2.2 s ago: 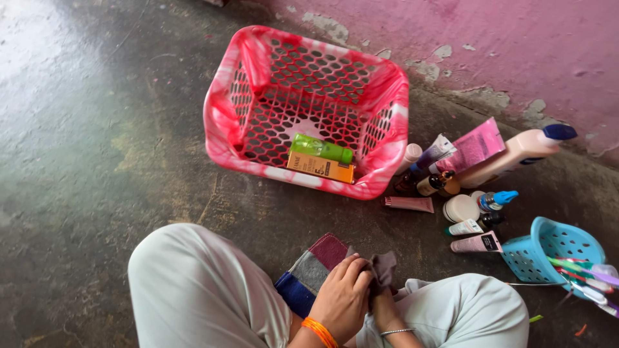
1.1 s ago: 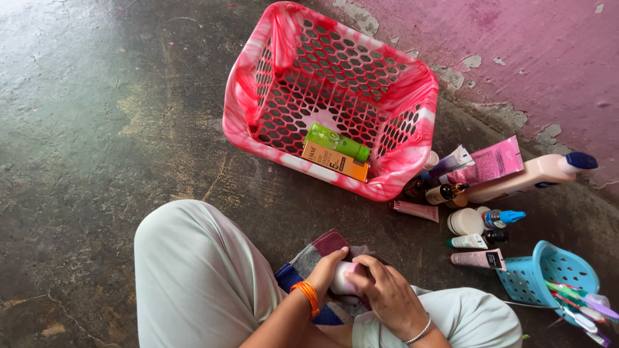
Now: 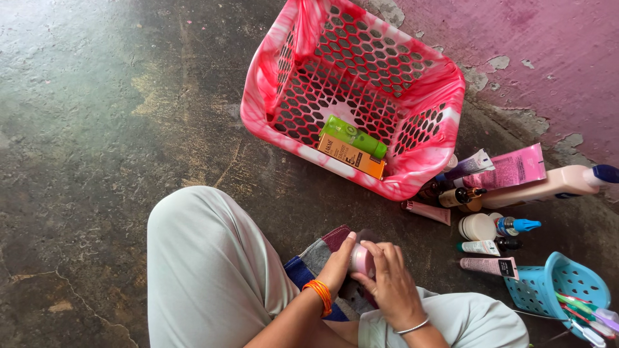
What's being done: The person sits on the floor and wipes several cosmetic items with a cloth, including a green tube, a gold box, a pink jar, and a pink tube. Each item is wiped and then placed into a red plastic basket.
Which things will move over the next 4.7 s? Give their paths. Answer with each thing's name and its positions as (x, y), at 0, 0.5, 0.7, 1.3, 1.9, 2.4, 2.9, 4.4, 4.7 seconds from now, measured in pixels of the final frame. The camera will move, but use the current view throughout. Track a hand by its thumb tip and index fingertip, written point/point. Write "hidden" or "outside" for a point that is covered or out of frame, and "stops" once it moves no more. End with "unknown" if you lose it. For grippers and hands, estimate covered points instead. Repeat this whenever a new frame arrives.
small white jar with pink lid: (362, 261) (385, 261) (386, 261) (397, 270) (405, 257) (350, 263) (358, 249) (371, 278) (369, 293)
dark grey-brown wiping cloth: (361, 285) (349, 243) (367, 245) (377, 255) (374, 255) (368, 244) (349, 275) (355, 299) (353, 309)
left hand: (350, 235)/(364, 253) (346, 241)/(349, 250) (369, 254)/(371, 257) (377, 265)/(378, 258) (370, 263)/(375, 258) (326, 234)/(357, 250) (334, 237)/(354, 227) (360, 247)/(369, 265) (365, 254)/(369, 269)
right hand: (355, 273)/(367, 242) (382, 272)/(394, 249) (387, 267)/(397, 253) (410, 270)/(401, 266) (418, 259)/(406, 256) (357, 264)/(362, 265) (350, 266)/(371, 243) (361, 298)/(370, 259) (384, 309)/(368, 271)

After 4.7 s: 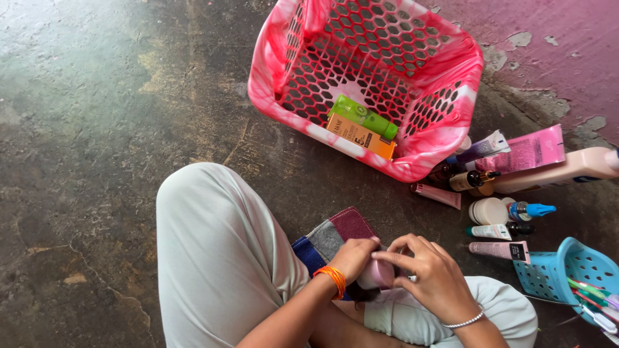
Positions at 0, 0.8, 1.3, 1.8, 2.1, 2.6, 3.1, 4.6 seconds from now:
small white jar with pink lid: (376, 274) (368, 273) (374, 261) (373, 269) (393, 266) (400, 271) (406, 277) (391, 263)
dark grey-brown wiping cloth: (360, 289) (360, 253) (386, 249) (351, 279) (365, 281) (431, 261) (406, 252) (390, 247)
left hand: (372, 236)/(377, 251) (359, 230)/(363, 246) (375, 240)/(374, 243) (357, 231)/(358, 266) (370, 232)/(359, 256) (418, 274)/(426, 254) (399, 250)/(395, 246) (382, 239)/(382, 242)
right hand: (391, 289)/(376, 251) (381, 292)/(384, 256) (380, 255)/(382, 251) (367, 289)/(379, 251) (379, 273)/(406, 245) (395, 267)/(411, 253) (392, 277)/(412, 260) (397, 264)/(393, 250)

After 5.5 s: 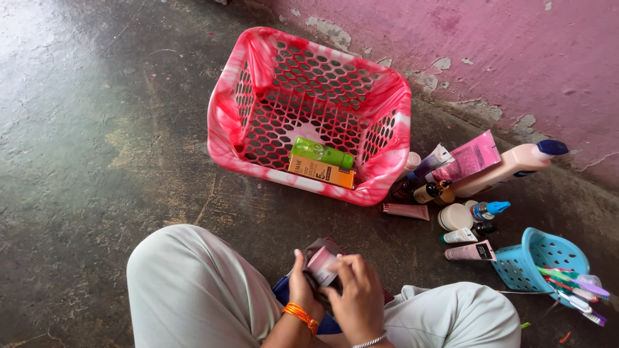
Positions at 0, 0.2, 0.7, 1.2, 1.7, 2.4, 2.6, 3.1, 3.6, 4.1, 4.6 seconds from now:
small white jar with pink lid: (323, 267) (332, 255) (333, 266) (329, 280) (341, 277) (352, 289) (347, 282) (362, 269) (329, 268) (345, 192) (304, 156)
dark grey-brown wiping cloth: (317, 276) (317, 265) (326, 254) (315, 270) (324, 265) (331, 300) (332, 298) (339, 304) (327, 299) (330, 277) (329, 271)
left hand: (296, 251)/(325, 253) (306, 251)/(331, 247) (305, 248)/(328, 254) (302, 247)/(323, 256) (325, 251)/(323, 258) (342, 260)/(355, 277) (336, 257)/(351, 277) (338, 257)/(356, 271) (311, 249)/(334, 265) (316, 258)/(335, 271) (314, 254)/(332, 268)
right hand: (324, 288)/(333, 261) (327, 273)/(338, 237) (327, 284)/(337, 257) (332, 305)/(324, 258) (338, 292)/(334, 259) (357, 309)/(354, 284) (350, 304)/(349, 279) (363, 282)/(364, 254) (330, 283)/(325, 254) (333, 205)/(339, 176) (288, 162)/(284, 138)

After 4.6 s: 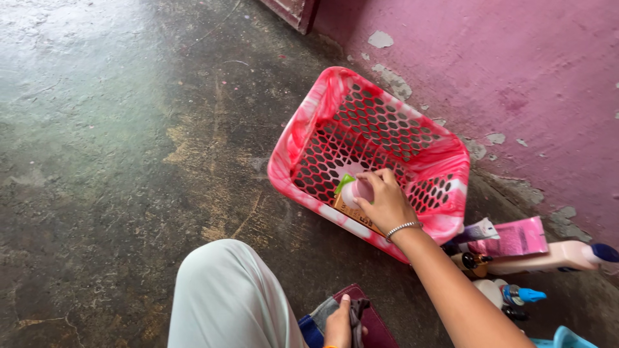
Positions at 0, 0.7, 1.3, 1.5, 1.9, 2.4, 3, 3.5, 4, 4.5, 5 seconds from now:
small white jar with pink lid: (357, 193) (324, 191) (337, 188) stops
pink tube with metallic cap: (440, 271) (440, 271) (440, 271) (429, 270) (443, 282) (447, 297) (357, 303) (339, 312) (338, 291) (347, 321) (347, 320)
dark grey-brown wiping cloth: (357, 317) (365, 317) (353, 323) (352, 323) (365, 319) (365, 321) outside (365, 309) (370, 308) (347, 281) (355, 285)
left hand: (344, 295)/(360, 314) (352, 294)/(367, 313) (341, 291)/(357, 309) (337, 290)/(363, 309) (343, 289)/(373, 305) (342, 290)/(370, 305) (391, 329)/(389, 330) (360, 294)/(362, 307) (370, 290)/(381, 314) (341, 269)/(350, 283) (357, 280)/(355, 292)
right hand: (358, 202)/(359, 177) (326, 201)/(320, 177) (432, 271)/(436, 263) (438, 288)/(442, 268) (436, 303)/(429, 292) (429, 311)/(444, 299) (395, 344)/(400, 331) outside (377, 322)/(365, 333) outside outside

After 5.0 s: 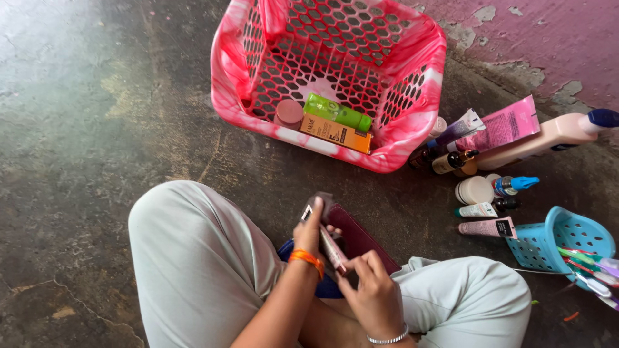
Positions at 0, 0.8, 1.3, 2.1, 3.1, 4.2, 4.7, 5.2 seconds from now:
pink tube with metallic cap: (327, 242) (339, 263) (333, 260) (381, 250) (385, 249) (377, 251) (367, 245) (377, 250)
dark grey-brown wiping cloth: (324, 208) (319, 226) (311, 225) (373, 234) (364, 224) (372, 255) (392, 240) (362, 227)
left hand: (323, 202)/(327, 215) (292, 205)/(317, 216) (277, 194)/(300, 209) (371, 252)/(396, 231) (373, 253)/(398, 234) (361, 250)/(383, 232) (374, 269)/(405, 250) (358, 255)/(373, 232)
right hand: (341, 274)/(349, 264) (355, 289)/(360, 284) (359, 271)/(348, 277) (398, 253)/(398, 267) (401, 251)/(395, 261) (393, 252)/(381, 258) (393, 263)/(378, 249) (408, 245)/(375, 238)

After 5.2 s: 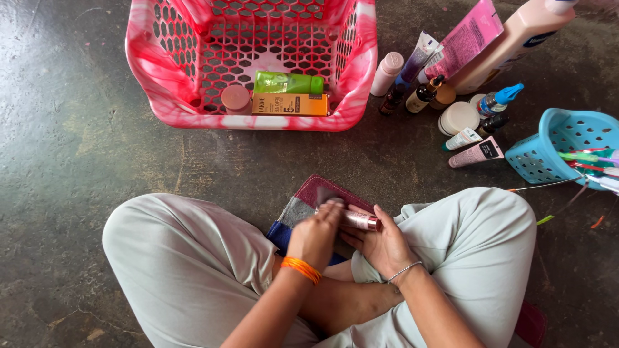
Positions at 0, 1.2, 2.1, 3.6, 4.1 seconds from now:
pink tube with metallic cap: (350, 218) (337, 215) (351, 219) (337, 213) (345, 215)
dark grey-brown wiping cloth: (327, 201) (360, 206) (329, 200) (354, 204) (344, 201)
left hand: (329, 229)/(340, 203) (356, 242)/(366, 212) (324, 223)/(333, 196) (344, 236)/(357, 207) (348, 227)/(351, 200)
right hand: (377, 206)/(348, 207) (382, 206)/(357, 212) (379, 211)/(357, 209) (368, 219)/(353, 209) (383, 207)/(355, 205)

